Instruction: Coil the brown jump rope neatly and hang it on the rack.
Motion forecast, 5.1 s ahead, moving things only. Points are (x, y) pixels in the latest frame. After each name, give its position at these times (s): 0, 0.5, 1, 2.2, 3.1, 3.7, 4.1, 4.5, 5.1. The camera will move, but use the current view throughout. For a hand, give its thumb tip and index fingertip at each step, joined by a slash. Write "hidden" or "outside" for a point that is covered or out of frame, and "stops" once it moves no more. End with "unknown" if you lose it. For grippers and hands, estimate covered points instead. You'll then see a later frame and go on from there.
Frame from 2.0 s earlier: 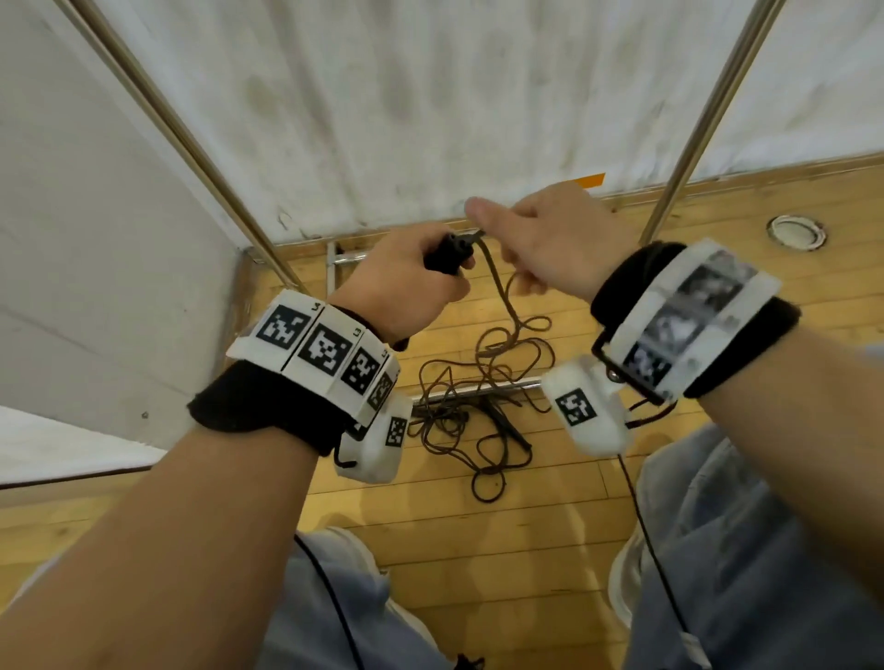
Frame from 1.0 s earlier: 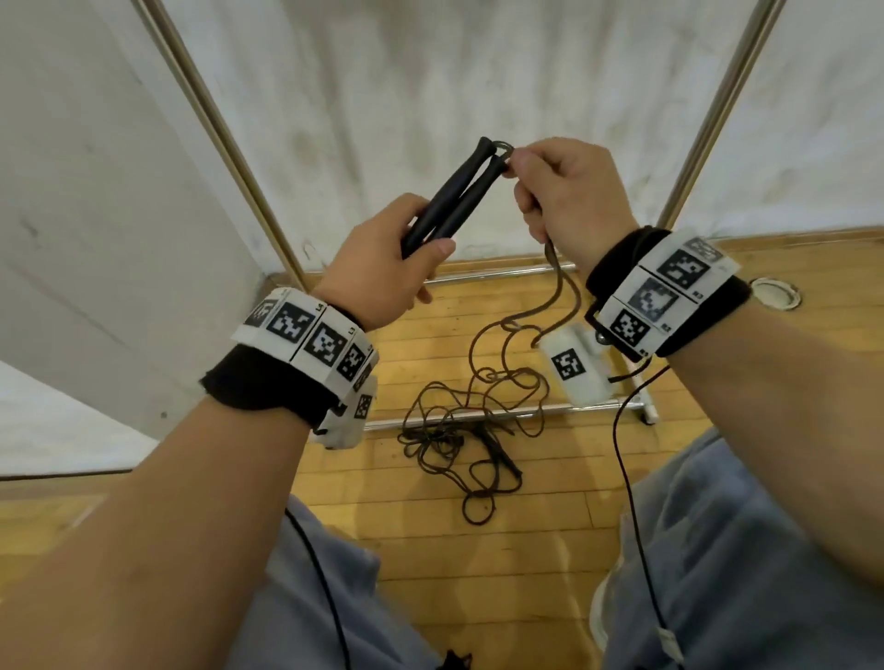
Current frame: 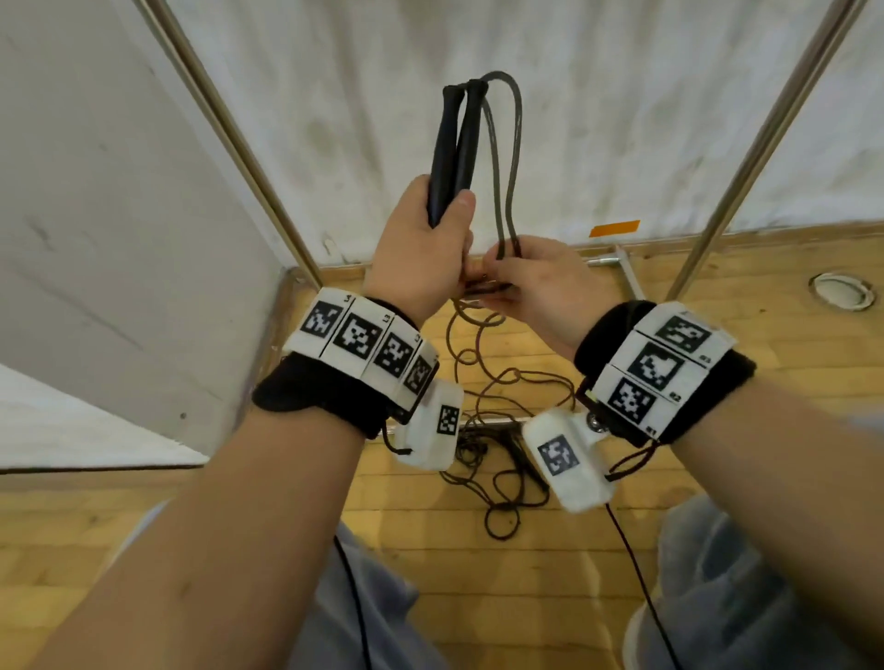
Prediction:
brown jump rope with black handles: (453, 169) (441, 190) (337, 174) (489, 321) (442, 261) (455, 278) (485, 300) (507, 295) (430, 167)
left hand: (466, 192)/(464, 203) (456, 213)/(463, 221) (368, 183)/(382, 183) (469, 336)/(488, 323) (440, 267)/(422, 267) (451, 292)/(436, 280) (470, 312)/(459, 309) (482, 309)/(485, 310) (425, 189)/(409, 174)
right hand: (481, 262)/(477, 264) (460, 306)/(469, 312) (439, 301)/(456, 319) (528, 195)/(537, 227) (448, 319)/(487, 359) (494, 242)/(500, 275) (475, 237)/(491, 265) (524, 202)/(554, 246) (455, 239)/(464, 289)

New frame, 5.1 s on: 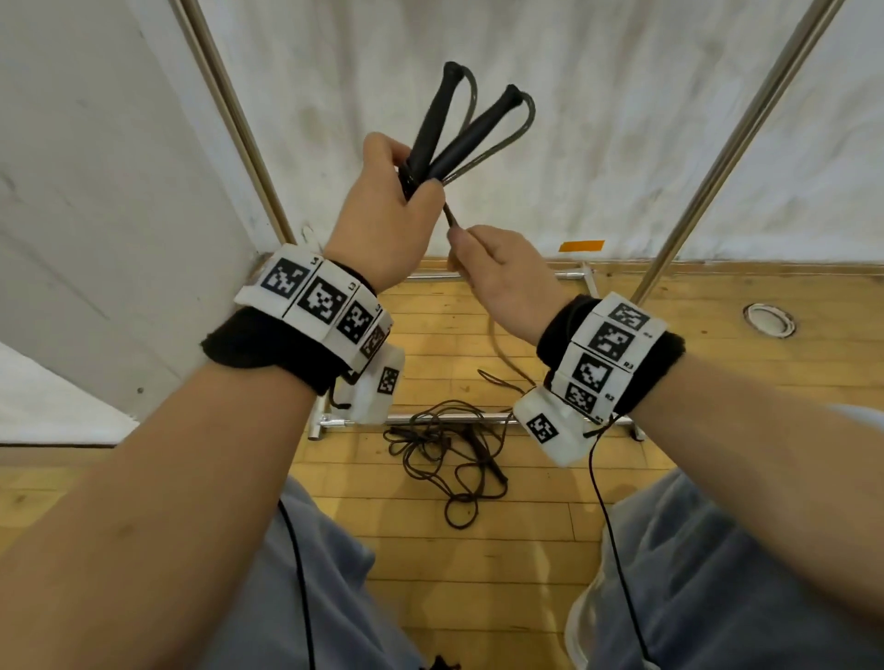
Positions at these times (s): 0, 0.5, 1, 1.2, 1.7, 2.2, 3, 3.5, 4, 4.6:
brown jump rope with black handles: (434, 158) (436, 192) (425, 225) (457, 256) (477, 277) (487, 291) (448, 177) (436, 203) (431, 271) (472, 305)
left hand: (428, 176)/(414, 161) (427, 206)/(415, 193) (416, 236)/(404, 230) (449, 269)/(440, 261) (456, 293)/(445, 278) (472, 311)/(472, 301) (453, 181)/(432, 177) (437, 210)/(414, 192) (418, 285)/(412, 271) (486, 314)/(470, 312)
right hand: (450, 226)/(454, 273) (460, 236)/(480, 271) (456, 262)/(490, 288) (490, 220)/(496, 247) (492, 227)/(523, 269) (521, 218)/(537, 256) (464, 234)/(454, 262) (474, 251)/(477, 291) (464, 260)/(477, 306) (470, 247)/(489, 301)

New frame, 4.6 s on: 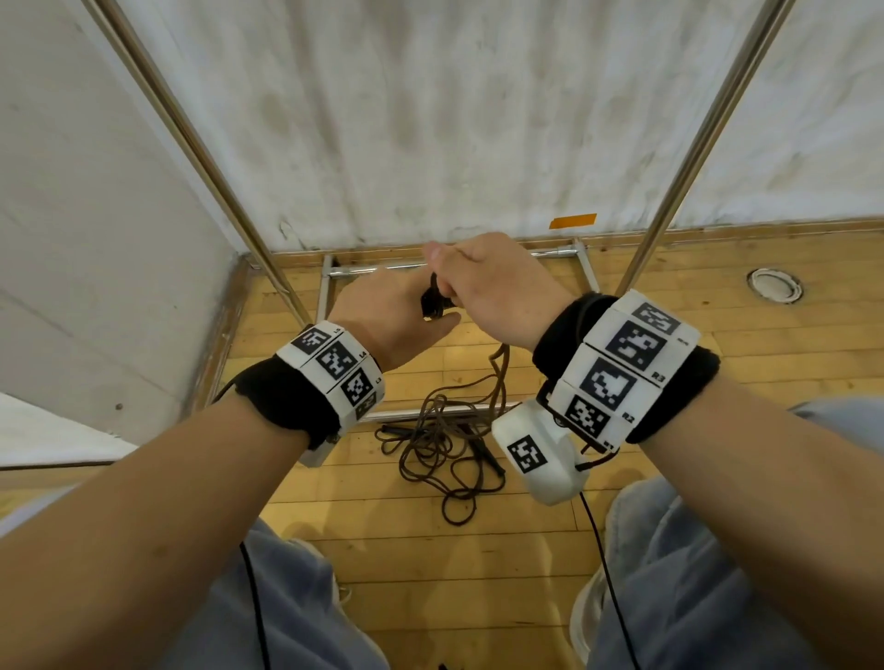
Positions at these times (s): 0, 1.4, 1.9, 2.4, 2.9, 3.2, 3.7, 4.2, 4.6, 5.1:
brown jump rope with black handles: (435, 300) (411, 208) (426, 188) (356, 135) (379, 228) (430, 238) (456, 278) (462, 255) (422, 205) (424, 179)
left hand: (456, 307)/(437, 307) (419, 214)/(400, 199) (430, 189)/(407, 196) (363, 142)/(334, 134) (387, 248)/(366, 222) (454, 265)/(419, 234) (447, 288)/(445, 268) (463, 276)/(447, 268) (431, 216)/(412, 229) (429, 184)/(419, 185)
right hand: (423, 236)/(448, 296) (417, 239)/(428, 302) (437, 239)/(432, 254) (429, 214)/(421, 238) (416, 247)/(431, 276) (440, 187)/(462, 234) (458, 197)/(465, 248) (455, 205)/(485, 236) (436, 223)/(439, 276) (440, 233)/(440, 254)

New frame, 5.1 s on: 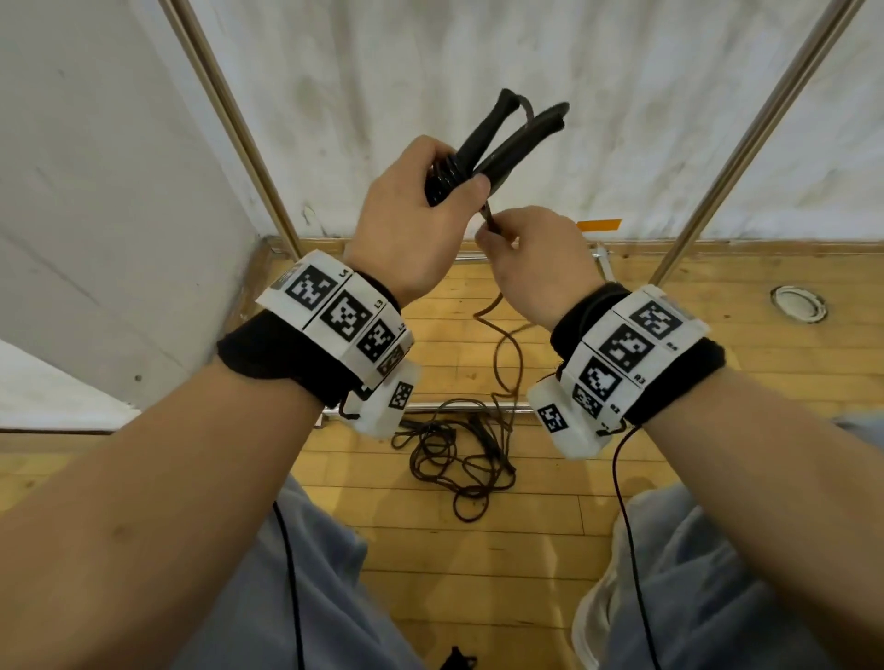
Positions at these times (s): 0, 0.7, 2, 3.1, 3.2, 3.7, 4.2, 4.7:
brown jump rope with black handles: (472, 166) (442, 180) (504, 283) (471, 182) (483, 196) (427, 179) (441, 224) (481, 273)
left hand: (480, 170)/(468, 171) (451, 186)/(443, 158) (506, 289)/(490, 282) (476, 191)/(467, 186) (491, 201)/(480, 199) (438, 184)/(417, 167) (447, 239)/(428, 208) (484, 294)/(479, 264)
right hand: (482, 222)/(478, 243) (481, 215)/(478, 257) (498, 216)/(540, 258) (467, 242)/(463, 251) (485, 235)/(479, 237) (469, 236)/(467, 274) (477, 224)/(509, 279) (505, 216)/(508, 260)

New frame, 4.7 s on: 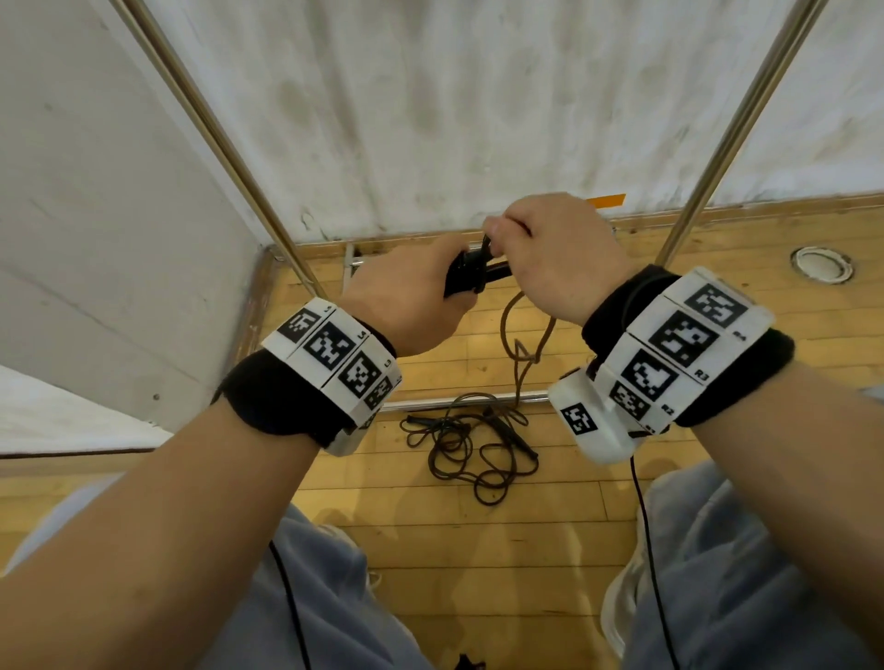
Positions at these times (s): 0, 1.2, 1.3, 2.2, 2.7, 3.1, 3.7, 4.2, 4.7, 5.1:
brown jump rope with black handles: (472, 269) (451, 177) (444, 173) (406, 187) (433, 255) (470, 276) (476, 261) (426, 196) (426, 211) (423, 260)
left hand: (478, 290)/(470, 259) (468, 195)/(448, 154) (464, 189)/(444, 151) (423, 201)/(401, 172) (445, 277)/(428, 260) (508, 305)/(482, 272) (497, 287)/(481, 265) (458, 209)/(430, 188) (444, 226)/(430, 180) (436, 273)/(420, 239)
right hand: (489, 209)/(498, 254) (478, 201)/(462, 237) (464, 216)/(442, 238) (455, 225)/(463, 258) (453, 261)/(465, 274) (457, 230)/(472, 244) (477, 194)/(485, 223) (468, 212)/(450, 238) (450, 256)/(449, 285) (450, 292)/(483, 308)

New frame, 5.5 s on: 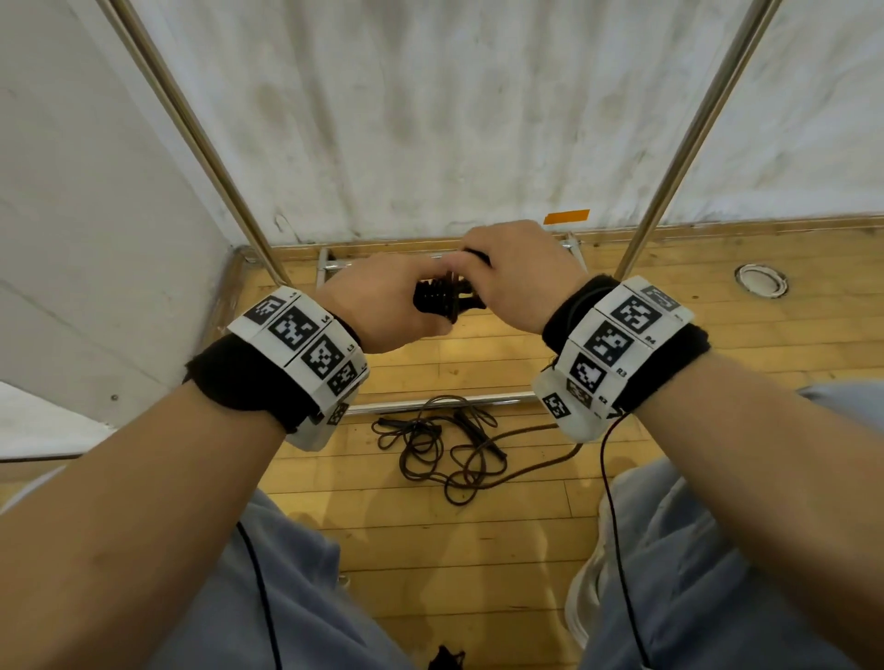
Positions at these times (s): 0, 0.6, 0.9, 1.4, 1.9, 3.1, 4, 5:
brown jump rope with black handles: (442, 296) (454, 267) (429, 232) (413, 232) (400, 263) (415, 204) (395, 258) (441, 282)
left hand: (454, 318)/(467, 274) (483, 285)/(473, 251) (461, 250)/(433, 221) (440, 250)/(411, 218) (413, 282)/(403, 265) (451, 204)/(414, 219) (404, 268)/(380, 254) (469, 301)/(457, 271)
right hand: (447, 246)/(466, 274) (456, 202)/(479, 250) (454, 239)/(434, 235) (439, 257)/(435, 283) (432, 290)/(445, 305) (443, 228)/(431, 266) (425, 281)/(426, 303) (427, 233)/(450, 247)

